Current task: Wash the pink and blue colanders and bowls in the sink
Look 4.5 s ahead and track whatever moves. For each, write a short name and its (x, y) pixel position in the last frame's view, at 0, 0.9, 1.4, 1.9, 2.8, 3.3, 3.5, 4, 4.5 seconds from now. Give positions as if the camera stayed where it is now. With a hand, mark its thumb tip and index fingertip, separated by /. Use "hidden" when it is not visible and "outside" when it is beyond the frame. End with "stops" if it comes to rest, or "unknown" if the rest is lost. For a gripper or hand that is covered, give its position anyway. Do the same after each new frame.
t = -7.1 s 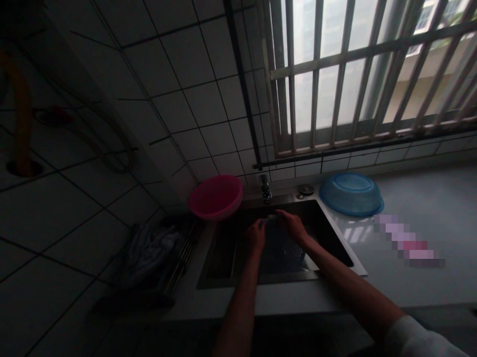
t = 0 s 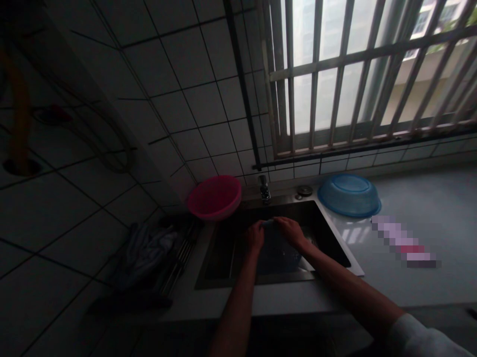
small dark scouring pad: (276, 222) (279, 221) (278, 221) (274, 223) (287, 220) (288, 219) (275, 223) stops

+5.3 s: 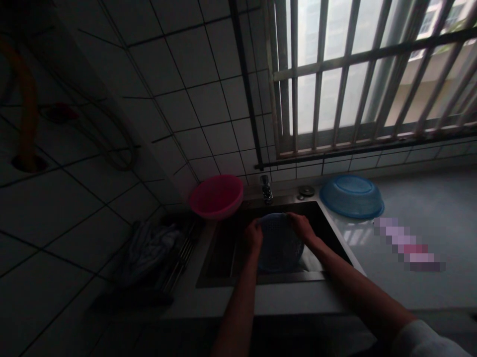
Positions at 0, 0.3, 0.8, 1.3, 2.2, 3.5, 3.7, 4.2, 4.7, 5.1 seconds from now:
small dark scouring pad: (282, 220) (285, 219) (288, 218) (289, 219) (293, 219) (282, 218) (289, 218) (282, 220) (281, 220) (285, 218)

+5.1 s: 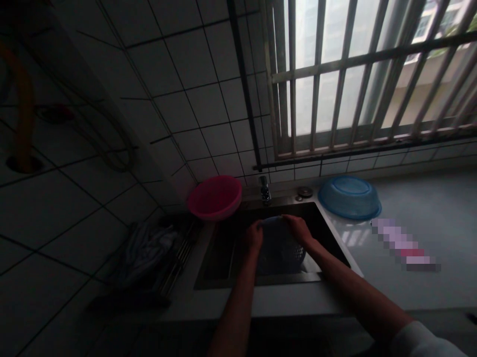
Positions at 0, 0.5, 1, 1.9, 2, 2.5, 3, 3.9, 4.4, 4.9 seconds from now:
small dark scouring pad: (284, 219) (287, 218) (281, 221) (281, 221) (275, 223) (273, 227) (282, 222) (290, 218) stops
left hand: (262, 225)/(264, 221) (263, 226)/(265, 219) (264, 227)/(266, 222) (263, 226)/(265, 221) (265, 229)/(269, 223) (267, 231)/(271, 224) (264, 227)/(266, 222) (255, 224)/(257, 220) stops
right hand: (286, 222)/(280, 218) (288, 220)/(282, 217) (285, 223)/(278, 218) (286, 223)/(278, 218) (282, 227)/(273, 221) (280, 227)/(272, 223) (285, 223)/(277, 219) (289, 220)/(283, 215) stops

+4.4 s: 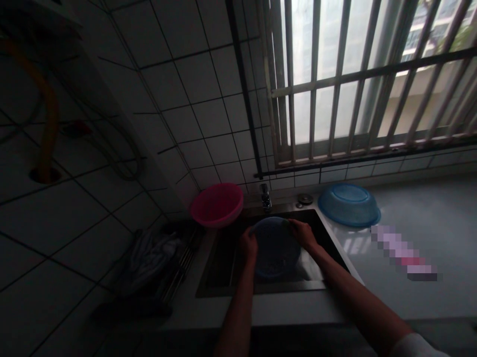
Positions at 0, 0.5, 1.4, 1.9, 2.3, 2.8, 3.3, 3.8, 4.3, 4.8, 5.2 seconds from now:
blue plastic colander: (277, 248) (276, 248) (282, 254) (283, 258) (282, 255) (281, 253) (283, 256) stops
small dark scouring pad: (292, 226) (291, 227) (280, 227) (275, 232) (283, 229) (288, 227) (279, 230) (277, 232) (274, 232) (278, 229) (273, 233)
left hand: (256, 232)/(257, 227) (254, 230)/(256, 227) (263, 235)/(266, 229) (266, 237)/(271, 231) (264, 235)/(266, 230) (263, 235)/(266, 229) (265, 236)/(268, 231) (265, 237)/(269, 231) (264, 237)/(268, 231) (261, 237)/(265, 229) (266, 237)/(270, 231)
right hand: (291, 227)/(284, 221) (291, 227)/(284, 222) (286, 232)/(275, 224) (283, 235)/(272, 229) (286, 231)/(277, 226) (288, 231)/(280, 226) (285, 232)/(276, 227) (281, 233)/(274, 229) (281, 233)/(272, 228) (282, 231)/(274, 227) (280, 235)/(270, 230)

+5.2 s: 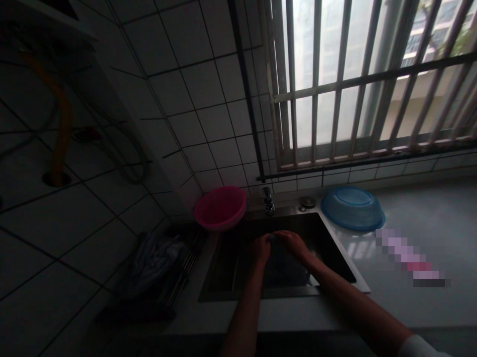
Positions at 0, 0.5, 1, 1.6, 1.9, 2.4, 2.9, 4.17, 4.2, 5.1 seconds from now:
small dark scouring pad: (276, 236) (276, 236) (283, 233) (290, 229) (284, 232) (290, 230) stops
left hand: (269, 240)/(273, 234) (267, 242)/(273, 234) (264, 239)/(268, 233) (263, 236)/(265, 231) (265, 239)/(269, 232) (260, 237)/(263, 231) (262, 237)/(265, 231) stops
right hand: (283, 238)/(273, 233) (283, 238)/(274, 234) (288, 235)/(278, 230) stops

